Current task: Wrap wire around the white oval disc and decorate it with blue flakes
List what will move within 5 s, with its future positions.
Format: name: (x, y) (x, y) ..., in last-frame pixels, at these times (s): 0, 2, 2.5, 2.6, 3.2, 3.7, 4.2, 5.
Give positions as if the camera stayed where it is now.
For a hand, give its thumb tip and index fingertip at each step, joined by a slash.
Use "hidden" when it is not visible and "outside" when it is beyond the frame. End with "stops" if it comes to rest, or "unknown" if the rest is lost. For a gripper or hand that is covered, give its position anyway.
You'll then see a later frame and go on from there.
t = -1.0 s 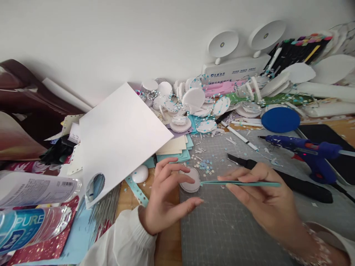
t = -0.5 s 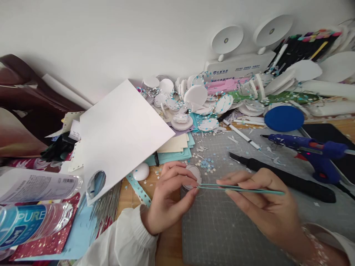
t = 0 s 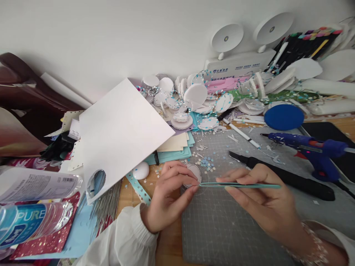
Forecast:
teal tweezers: (241, 185) outside (190, 231) (189, 221) (191, 227) (193, 227) (193, 227) (188, 221)
blue hot glue gun: (311, 148) (307, 147) outside outside (255, 176) (250, 178) (250, 178) (306, 153)
left hand: (198, 187)/(201, 189) outside (197, 207)/(177, 216) (195, 199)/(175, 207) (198, 212)/(179, 213) (201, 216)/(182, 216) (202, 214)/(182, 214) (195, 199)/(176, 204)
right hand: (229, 188)/(240, 187) (290, 152)/(311, 160) (325, 151)/outside (310, 156)/(338, 167) (244, 181)/(243, 180) (240, 183)/(244, 186) (241, 185)/(244, 185) (290, 156)/(300, 158)

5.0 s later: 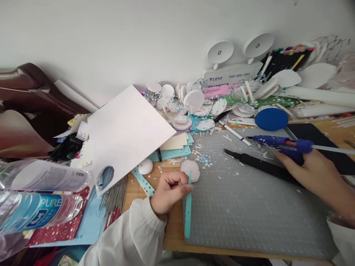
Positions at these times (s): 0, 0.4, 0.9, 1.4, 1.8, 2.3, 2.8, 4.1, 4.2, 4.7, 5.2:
teal tweezers: (189, 205) (192, 203) (197, 203) (258, 158) (266, 155) (262, 179) (261, 188) (253, 177) (250, 176) (240, 167) (247, 156)
white oval disc with wire: (190, 171) (190, 171) (190, 171) (190, 171) (197, 173) (199, 177) stops
tiny blue flake: hidden hidden hidden (217, 150) (223, 156) (215, 178) (212, 178) (211, 177) stops
left hand: (195, 186)/(178, 193) (197, 184)/(180, 193) (198, 180)/(187, 193) (197, 180)/(191, 154) (203, 187)/(193, 160) (205, 192)/(194, 173) (206, 193)/(195, 177) (205, 190)/(196, 174) (206, 191)/(196, 174) (206, 195)/(195, 172) (205, 196)/(192, 165)

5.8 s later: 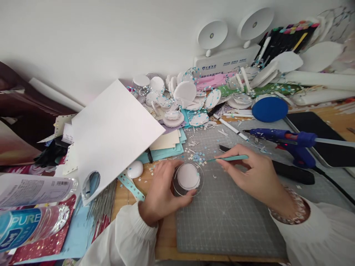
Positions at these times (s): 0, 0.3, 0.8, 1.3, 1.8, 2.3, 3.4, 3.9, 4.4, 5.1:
teal tweezers: (229, 159) (235, 158) (226, 162) (244, 154) (229, 177) (236, 168) (248, 157) (268, 152) (244, 172) (246, 174)
white oval disc with wire: (188, 177) (186, 172) (183, 166) stops
tiny white flower flake: hidden hidden hidden (207, 165) (194, 191) hidden hidden hidden hidden hidden
left hand: (191, 188)/(186, 165) (187, 185)/(183, 157) (169, 183)/(170, 162) (185, 185)/(190, 182) (196, 197)/(193, 186) (188, 191)/(188, 190) (210, 193)/(213, 191) (208, 168)/(209, 165) (202, 182)/(198, 170) (200, 185)/(196, 183)
right hand: (220, 159)/(221, 160) (223, 159)/(223, 159) (219, 163)/(219, 163) (233, 157)/(240, 158) (220, 179)/(227, 181) (227, 172)/(234, 171) (236, 159)/(243, 158) (250, 152)/(261, 153) (233, 174)/(242, 174) (235, 178)/(243, 174)

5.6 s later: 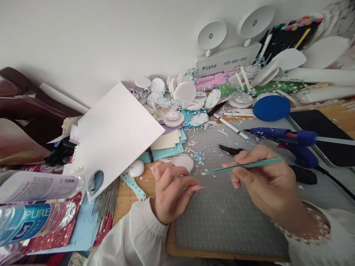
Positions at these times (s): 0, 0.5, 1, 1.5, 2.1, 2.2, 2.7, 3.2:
teal tweezers: (244, 166) (271, 152) (275, 176) (217, 247) outside (176, 254) (176, 210) (183, 218)
blue hot glue gun: (289, 140) (289, 140) (289, 140) (289, 140) (283, 140) (282, 138) (290, 136) hidden
tiny white flower flake: (204, 174) (199, 179) (195, 184) (191, 189) (175, 205) (175, 197) (183, 190) (190, 186)
left hand: (197, 183)/(196, 183) (212, 164)/(208, 161) (201, 165)/(197, 181) (210, 211)/(200, 231) (185, 238)/(170, 248) (184, 225)/(171, 237) (185, 190)/(168, 202) (190, 205)/(172, 209)
right hand: (235, 169)/(243, 167) (248, 150)/(261, 153) (244, 168)/(255, 173) (230, 250)/(210, 245) (282, 154)/(295, 149) (280, 151)/(291, 150) (260, 149)/(281, 153) unknown

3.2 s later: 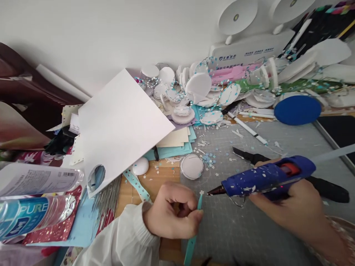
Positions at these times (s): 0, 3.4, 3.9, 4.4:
left hand: (202, 215)/(181, 218) (201, 197)/(185, 212) (199, 195)/(181, 211) (200, 190)/(193, 210)

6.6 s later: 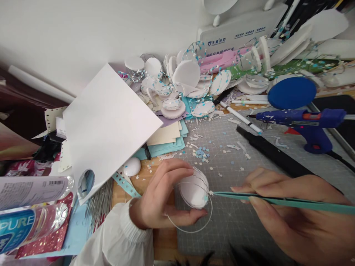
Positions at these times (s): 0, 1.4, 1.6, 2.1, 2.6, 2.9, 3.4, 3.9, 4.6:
teal tweezers: (283, 202) (284, 205) (281, 197) (258, 177) (254, 175) (246, 169) (274, 153) (240, 157) (257, 155)
white oval disc with wire: (194, 188) (197, 184) (194, 182) (193, 181) (193, 183) (193, 183) (187, 176) (187, 176) (197, 192)
tiny blue flake: (206, 198) hidden hidden (205, 190) (206, 191) (205, 190) (197, 181) (202, 189) (209, 200)
tiny white flower flake: (211, 193) (210, 190) (209, 189) (206, 185) (207, 185) (207, 184) hidden hidden hidden
left hand: (207, 215)/(199, 173) (204, 199)/(197, 185) (204, 196)/(196, 178) (206, 200)/(197, 175) (208, 204)/(197, 175) (208, 205)/(196, 173) (198, 198)/(182, 159) (196, 196)/(180, 155) (204, 220)/(199, 170)
right hand: (247, 194)/(238, 212) (243, 200)/(238, 204) (245, 194)/(244, 195) (235, 179)/(234, 180) (231, 177)/(236, 176) (230, 172)/(235, 173) (248, 155)/(252, 151) (227, 157)/(226, 157) (236, 156)/(241, 155)

